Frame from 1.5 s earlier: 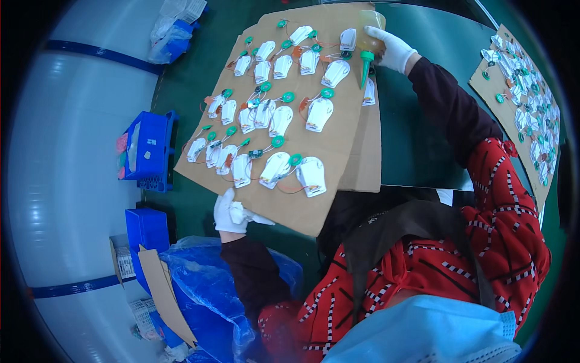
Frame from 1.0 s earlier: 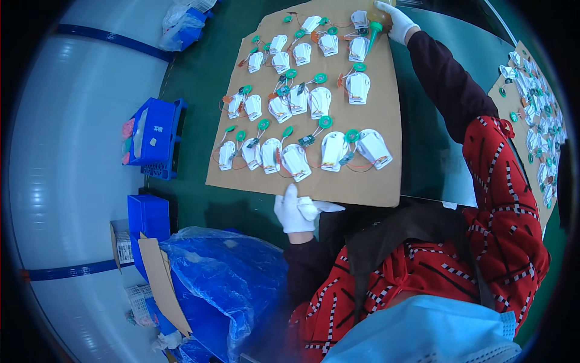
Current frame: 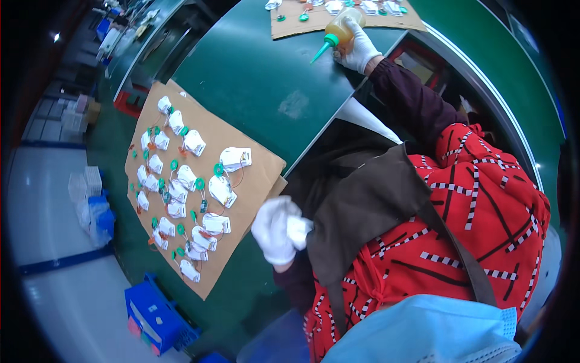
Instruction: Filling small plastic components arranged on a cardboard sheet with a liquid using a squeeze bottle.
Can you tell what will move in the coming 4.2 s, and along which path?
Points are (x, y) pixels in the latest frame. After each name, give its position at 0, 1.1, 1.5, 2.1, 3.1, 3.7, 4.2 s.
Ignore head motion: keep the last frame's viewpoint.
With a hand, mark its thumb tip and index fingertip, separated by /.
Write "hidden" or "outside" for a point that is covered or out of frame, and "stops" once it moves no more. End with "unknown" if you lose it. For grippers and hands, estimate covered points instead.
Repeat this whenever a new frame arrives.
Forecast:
squeeze bottle with green nozzle: (343, 28) (451, 13) (434, 15) (444, 13) (441, 31) (402, 36) (402, 21)
ribbed cardboard sheet crowded with white components: (340, 9) outside outside outside outside (337, 43) (330, 13)
crumpled white rag: (298, 230) (284, 55) (275, 54) (280, 38) (251, 113) stops
left hand: (282, 209)/(288, 199) (281, 23)/(283, 28) (284, 30)/(278, 36) (323, 22)/(315, 14) (366, 46)/(367, 38) (315, 110)/(317, 97) (351, 108)/(340, 87)
right hand: (344, 18)/(329, 32) (452, 7)/(442, 7) (438, 11)/(433, 13) (448, 9)/(442, 10) (448, 29)/(432, 25) (412, 32)/(392, 30) (411, 13)/(390, 13)

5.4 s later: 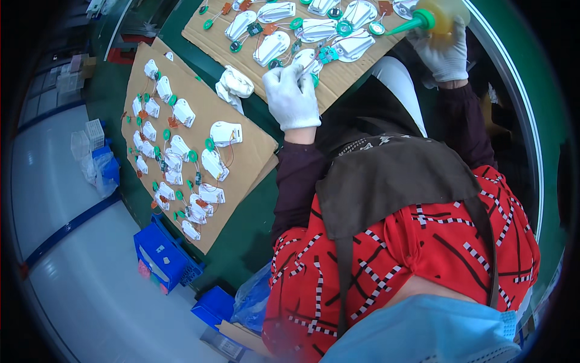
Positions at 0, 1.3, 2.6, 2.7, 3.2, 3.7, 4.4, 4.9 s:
squeeze bottle with green nozzle: (440, 18) (387, 26) (345, 46) (348, 44) (343, 38) (339, 40) (348, 38) (389, 8)
left hand: (305, 74)/(297, 68) (282, 70)/(280, 70) (281, 73)/(278, 75) (280, 72)/(278, 75) (280, 73)/(278, 75) (279, 73)/(277, 76) (278, 76)/(274, 75) (265, 72)/(255, 59)
right hand: (461, 18)/(433, 1) (394, 28)/(370, 15) (339, 77)/(345, 17) (342, 75)/(348, 17) (328, 60)/(336, 9) (334, 70)/(343, 11) (342, 61)/(345, 14) outside

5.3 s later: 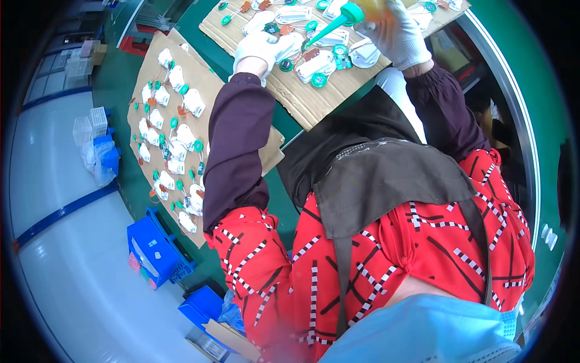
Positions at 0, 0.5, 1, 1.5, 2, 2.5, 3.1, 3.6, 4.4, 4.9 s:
squeeze bottle with green nozzle: (370, 7) (338, 9) (307, 10) (295, 19) (311, 18) outside outside (312, 5) (311, 9) outside
left hand: (281, 44)/(273, 45) (267, 49)/(264, 49) (273, 41)/(272, 44) (268, 45)/(267, 47) (263, 49)/(264, 53) (264, 41)/(257, 43) (271, 42)/(267, 47) (264, 47)/(262, 49) (263, 47)/(260, 49) (245, 24)/(240, 27)
right hand: outside outside (303, 15)/outside (287, 31)/(279, 8) (298, 31)/(299, 10) (295, 10)/outside (316, 19)/outside (301, 24)/(302, 9) (299, 34)/(301, 13) outside

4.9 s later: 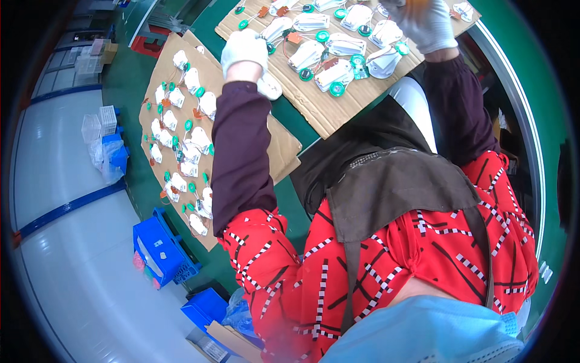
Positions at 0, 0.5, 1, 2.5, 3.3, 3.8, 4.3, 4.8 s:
squeeze bottle with green nozzle: (415, 5) outside outside (271, 4) outside outside outside (468, 34)
left hand: (263, 37)/(257, 39) (276, 24)/(264, 27) (257, 29)/(257, 28) unknown
right hand: outside outside outside (265, 9)/outside (265, 2)/outside outside outside (475, 29)/(457, 17)

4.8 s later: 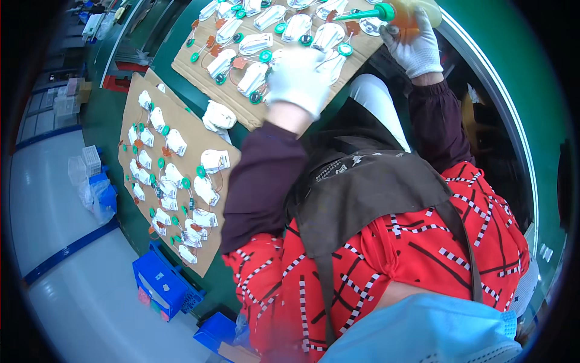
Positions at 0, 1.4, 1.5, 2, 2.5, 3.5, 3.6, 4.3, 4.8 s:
squeeze bottle with green nozzle: (411, 15) (410, 36) (409, 40) (373, 52) (373, 52) (376, 59) (376, 58) (377, 50) (379, 51)
left hand: (320, 66)/(314, 54) (304, 64)/(303, 62) (305, 62)/(303, 61) (309, 57)/(300, 54) (320, 66)/(301, 56) (315, 69)/(302, 62) (314, 69)/(302, 63) (319, 69)/(302, 70) (319, 71)/(302, 71)
right hand: (418, 7)/outside (412, 42)/(400, 29) (408, 49)/(401, 32) (360, 72)/(366, 42) (361, 72)/(373, 37) (360, 86)/(375, 37) (360, 82)/(375, 37) (363, 72)/(375, 25) (363, 76)/(376, 30)

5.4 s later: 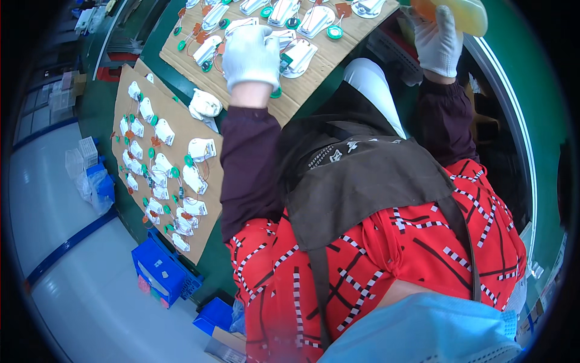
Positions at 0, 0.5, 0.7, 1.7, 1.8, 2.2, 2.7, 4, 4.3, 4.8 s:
squeeze bottle with green nozzle: (449, 13) (390, 2) (365, 4) (326, 18) (324, 18) (320, 20) (333, 21) outside outside outside
left hand: (275, 36)/(266, 31) (276, 39)/(268, 38) (277, 27)/(268, 25) (287, 37)/(270, 36) (285, 38)/(267, 37) (286, 38)/(267, 38) (289, 38)/(268, 36) (232, 30)/(232, 24) (240, 25)/(235, 21) (236, 20)/(233, 19)
right hand: (445, 7)/outside outside (348, 11)/outside (307, 33)/outside (303, 35)/outside (307, 37)/outside (312, 38)/outside outside outside (272, 1)/outside

